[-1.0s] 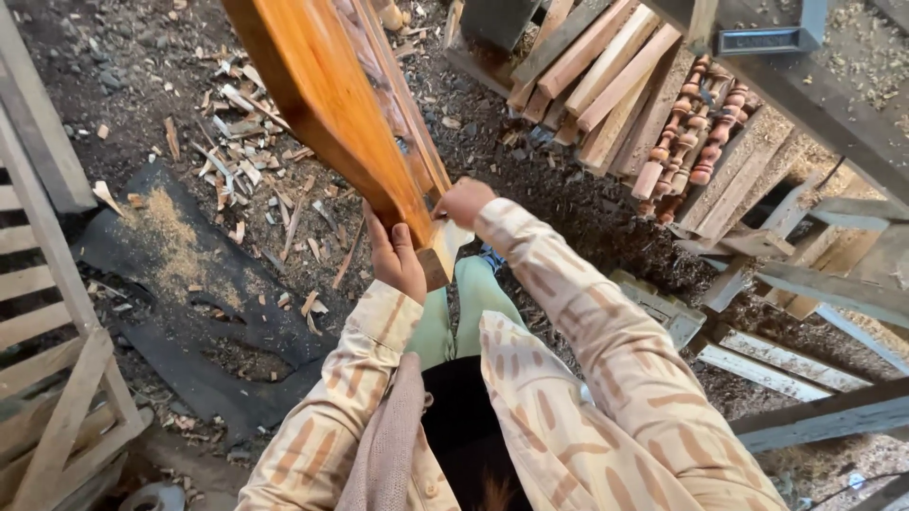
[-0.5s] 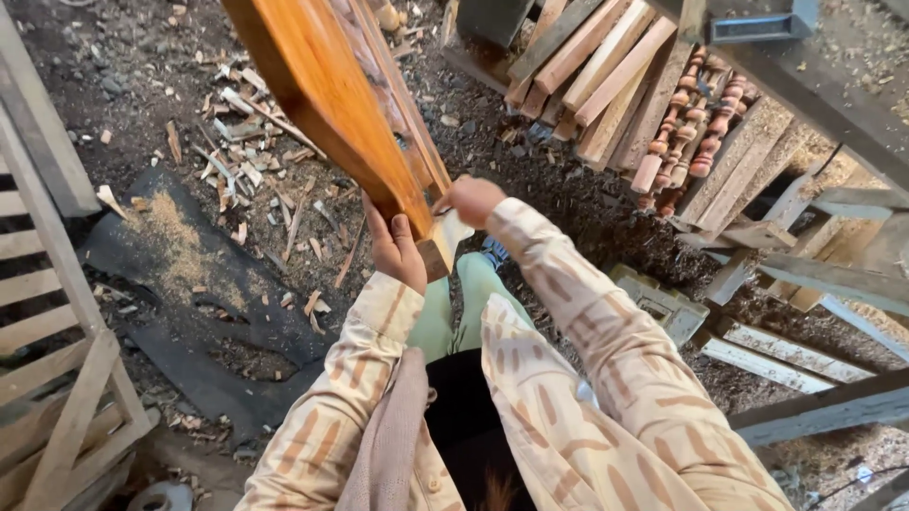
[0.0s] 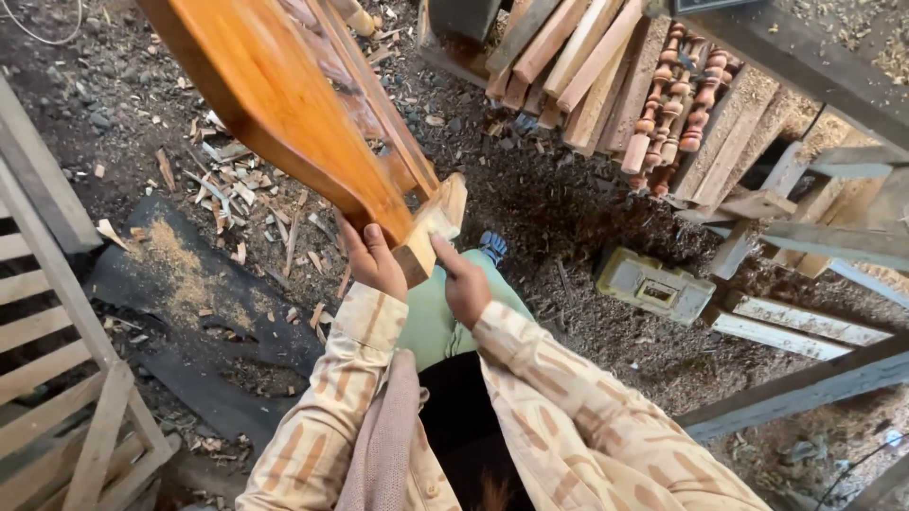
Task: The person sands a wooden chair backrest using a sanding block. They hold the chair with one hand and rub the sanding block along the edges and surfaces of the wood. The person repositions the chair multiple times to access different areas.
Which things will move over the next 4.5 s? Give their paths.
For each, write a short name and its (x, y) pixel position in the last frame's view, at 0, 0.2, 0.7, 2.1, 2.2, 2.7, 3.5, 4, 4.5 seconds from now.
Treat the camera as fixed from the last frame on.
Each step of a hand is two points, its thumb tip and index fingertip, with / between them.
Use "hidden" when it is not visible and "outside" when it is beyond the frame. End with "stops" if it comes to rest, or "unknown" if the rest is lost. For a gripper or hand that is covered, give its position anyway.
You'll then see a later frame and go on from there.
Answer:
varnished wooden chair backrest: (301, 97) (311, 96) (320, 57) (375, 82) (374, 87) (380, 88) (364, 79) (365, 74) (358, 57)
small grey sanding pad: (438, 238) (451, 238) (450, 235) (470, 250) (464, 250) (477, 238) (461, 252) stops
left hand: (367, 221)/(335, 202) (381, 215)/(331, 190) (433, 219)/(425, 179) (485, 248)/(518, 190) (485, 252)/(519, 189) (489, 241)/(526, 188) (483, 228)/(525, 181) stops
right hand: (452, 259)/(433, 230) (455, 254)/(441, 226) (457, 256)/(445, 225) (448, 260)/(485, 242) (445, 261)/(483, 244) (455, 245)/(489, 234) (436, 259)/(475, 248) stops

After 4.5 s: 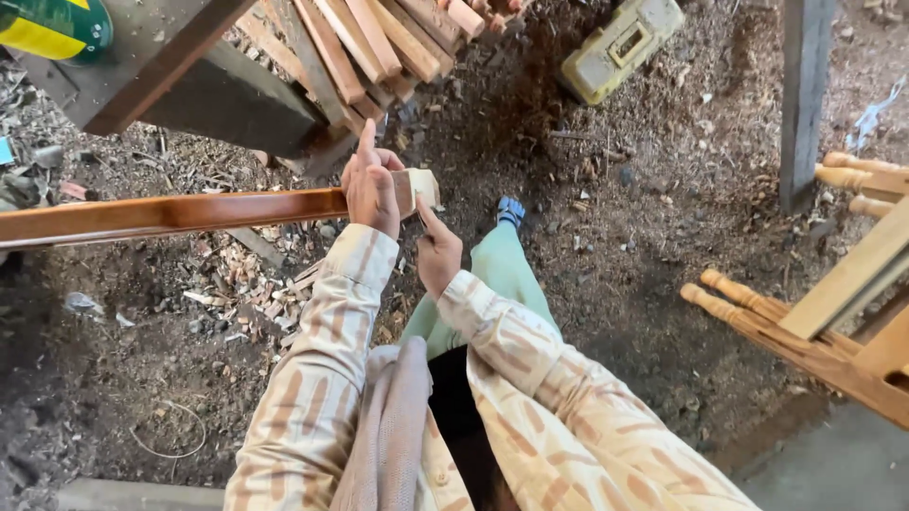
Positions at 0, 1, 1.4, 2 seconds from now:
small grey sanding pad: (420, 209) (422, 220) (418, 215) (451, 232)
left hand: (373, 176)/(370, 128) (413, 175)/(420, 166) (413, 170)/(419, 163) (416, 208)/(415, 153)
right hand: (422, 242)/(421, 204) (411, 245)/(425, 210) (409, 239)/(429, 205) (455, 255)/(468, 222)

